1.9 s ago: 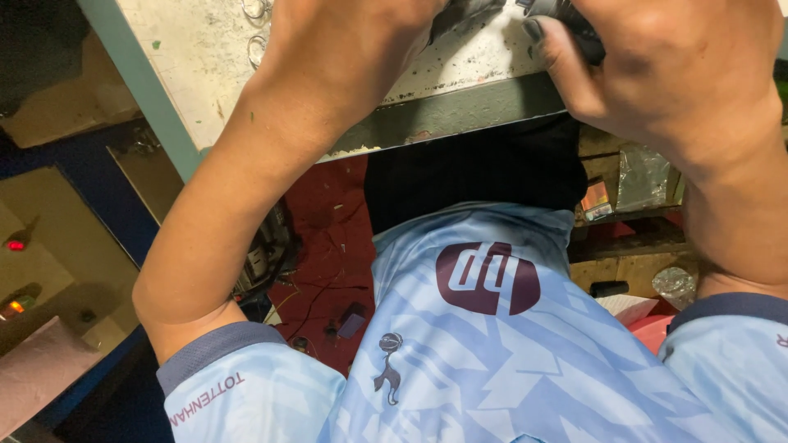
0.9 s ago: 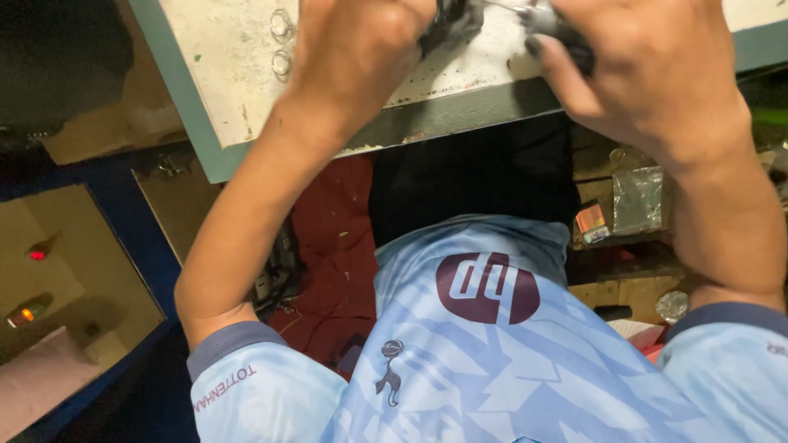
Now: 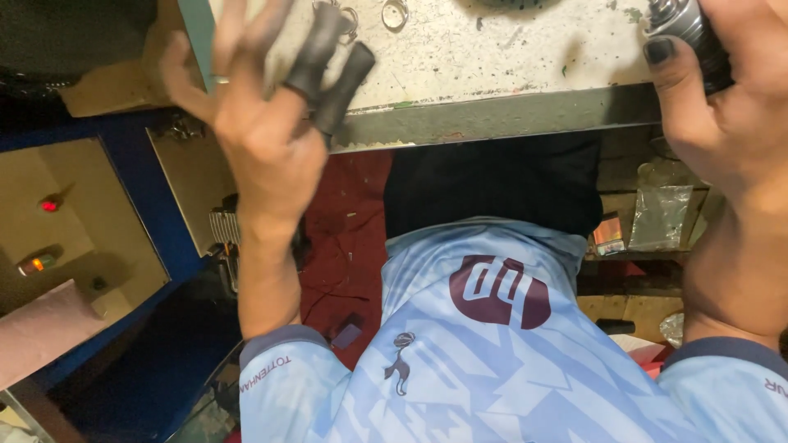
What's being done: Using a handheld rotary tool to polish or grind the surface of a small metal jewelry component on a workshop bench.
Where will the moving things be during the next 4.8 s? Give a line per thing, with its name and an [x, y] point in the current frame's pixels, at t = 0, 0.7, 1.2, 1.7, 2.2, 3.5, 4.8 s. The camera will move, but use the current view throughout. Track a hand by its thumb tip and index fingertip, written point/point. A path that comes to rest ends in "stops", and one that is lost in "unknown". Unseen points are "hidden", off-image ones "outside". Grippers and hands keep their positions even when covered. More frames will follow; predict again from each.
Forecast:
handheld rotary tool with small disc: [692, 37] [695, 47] [718, 69] [707, 57] [714, 70] [681, 90] [712, 80]
left hand: [366, 61]/[332, 22] [363, 99]/[351, 100] [527, 107]/[522, 103] [537, 97]/[527, 62] [533, 104]/[540, 66] [568, 115]/[551, 33] [430, 111]/[545, 93]
right hand: [665, 34]/[679, 4] [662, 42]/outside [620, 81]/[661, 41] [616, 76]/[660, 43] [616, 81]/[657, 55] [588, 117]/[638, 67] [605, 104]/[661, 41]

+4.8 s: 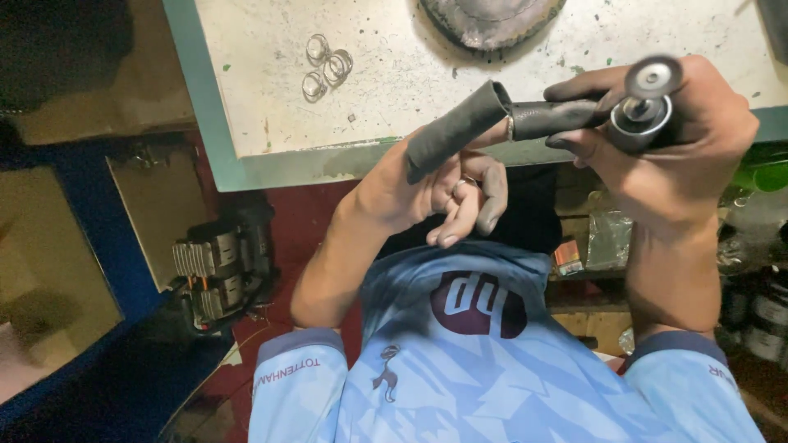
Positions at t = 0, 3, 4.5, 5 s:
handheld rotary tool with small disc: [640, 121] [603, 36] hidden hidden
left hand: [419, 142]/[513, 128] [461, 72]/[458, 61] [432, 69]/[410, 75] [440, 72]/[428, 65]
right hand: [562, 138]/[600, 89] [528, 28]/[618, 61] unknown

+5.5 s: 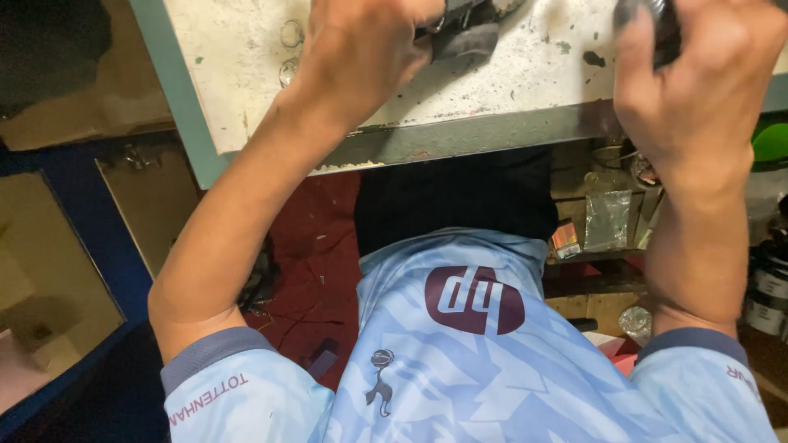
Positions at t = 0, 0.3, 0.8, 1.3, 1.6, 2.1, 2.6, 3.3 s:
handheld rotary tool with small disc: [660, 27] [571, 59] [524, 55] [526, 55] [527, 56] [528, 54] [524, 59] [515, 50]
left hand: [424, 42]/[387, 24] [433, 31]/[407, 29] [431, 11]/[400, 28] [469, 6]/[444, 12] [464, 0]/[438, 17] [437, 2]/[412, 23] [489, 24]/[441, 22] [491, 31]/[442, 19]
right hand: [618, 17]/[654, 35] [553, 59]/[567, 25] [518, 61]/[540, 25] [516, 66]/[542, 32] [519, 67]/[542, 30] [518, 65]/[542, 29] [514, 68]/[548, 41] [507, 65]/[541, 38]

